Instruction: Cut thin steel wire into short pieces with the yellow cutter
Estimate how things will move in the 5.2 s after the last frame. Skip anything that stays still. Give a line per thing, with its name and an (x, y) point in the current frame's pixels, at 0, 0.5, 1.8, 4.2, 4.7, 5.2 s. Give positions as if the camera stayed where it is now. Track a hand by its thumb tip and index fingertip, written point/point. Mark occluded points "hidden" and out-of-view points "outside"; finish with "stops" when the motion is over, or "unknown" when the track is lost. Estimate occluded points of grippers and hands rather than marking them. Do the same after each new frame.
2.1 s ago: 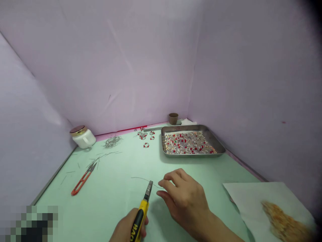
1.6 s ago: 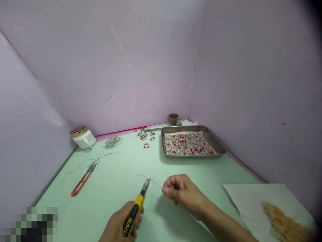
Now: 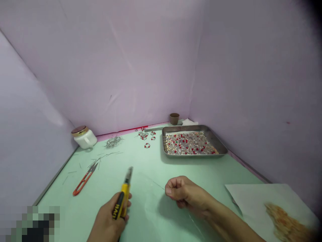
yellow and black cutting pliers: (123, 195) (130, 197) (137, 192) hidden (141, 200) (128, 194)
long thin steel wire: (165, 190) (165, 180) (166, 181) (162, 185) (164, 187) (165, 184)
left hand: (119, 222)/(128, 197) (140, 193)/(139, 192) (150, 200)/(148, 191) unknown
right hand: (166, 193)/(170, 194) (168, 178)/(171, 183) (166, 186)/(169, 188) (160, 186)/(164, 193) (162, 187)/(166, 195) (165, 185)/(167, 194)

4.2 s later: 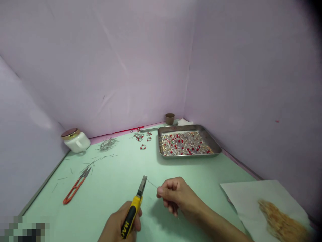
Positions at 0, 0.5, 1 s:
yellow and black cutting pliers: hidden (136, 207) (121, 201)

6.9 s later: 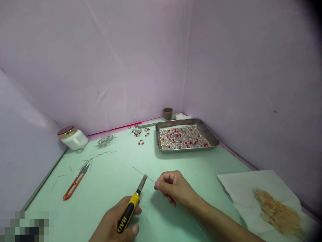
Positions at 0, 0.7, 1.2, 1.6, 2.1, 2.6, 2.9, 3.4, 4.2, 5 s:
yellow and black cutting pliers: (132, 204) (134, 204) (135, 204) (129, 198) (133, 203) (121, 196) (132, 205) (124, 193) (114, 181) (114, 181)
red thread snips: (76, 182) (76, 182) (76, 182) (76, 182) (76, 182) (76, 182) (76, 182) (78, 182) (82, 181) (124, 186)

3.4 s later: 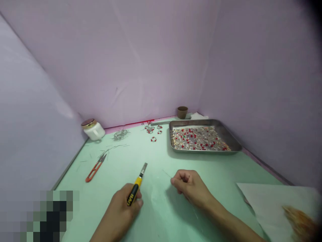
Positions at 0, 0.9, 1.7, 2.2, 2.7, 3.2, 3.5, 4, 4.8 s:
yellow and black cutting pliers: (137, 185) (128, 173) stops
red thread snips: (99, 169) (102, 169) (140, 180) (145, 188) (146, 188) (146, 189) (144, 188) (100, 170) (100, 171)
long thin steel wire: (171, 179) (170, 177) (169, 181) (168, 184) (168, 184) (168, 185) (168, 184) (171, 174) (175, 166)
left hand: (138, 199)/(138, 199) (107, 169)/(105, 173) (145, 183)/(146, 176) (148, 189)/(152, 185) (148, 190)/(152, 184) (148, 190)/(153, 184) (146, 190)/(150, 185) (104, 167)/(101, 163) (168, 178)/(170, 177)
right hand: (171, 180)/(177, 186) (170, 179)/(174, 186) (170, 184)/(172, 190) (169, 187)/(171, 193) (168, 187)/(171, 193) (169, 187)/(171, 194) (168, 188)/(171, 193) (173, 176)/(175, 183) (177, 170)/(175, 173)

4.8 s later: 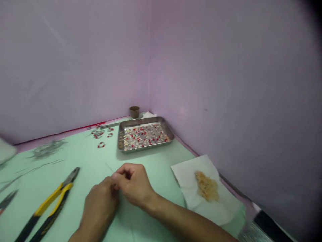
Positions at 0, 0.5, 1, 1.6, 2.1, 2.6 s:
long thin steel wire: (114, 173) (115, 173) (118, 173) (116, 177) (113, 181) (111, 184)
right hand: (116, 176)/(114, 181) (115, 178)/(113, 180) (117, 175)/(117, 184) (114, 179)/(117, 186) (112, 183)/(116, 190) (110, 187)/(115, 194)

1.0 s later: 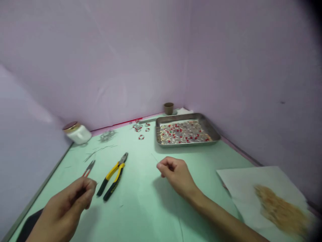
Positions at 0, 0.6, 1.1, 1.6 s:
long thin steel wire: (158, 163) (156, 166) (154, 169) (152, 171)
left hand: (91, 189)/(84, 204) (115, 211)/(122, 213) outside outside
right hand: (158, 165)/(158, 172) (155, 168)/(157, 175) (153, 171)/(156, 178) (152, 173)/(156, 181)

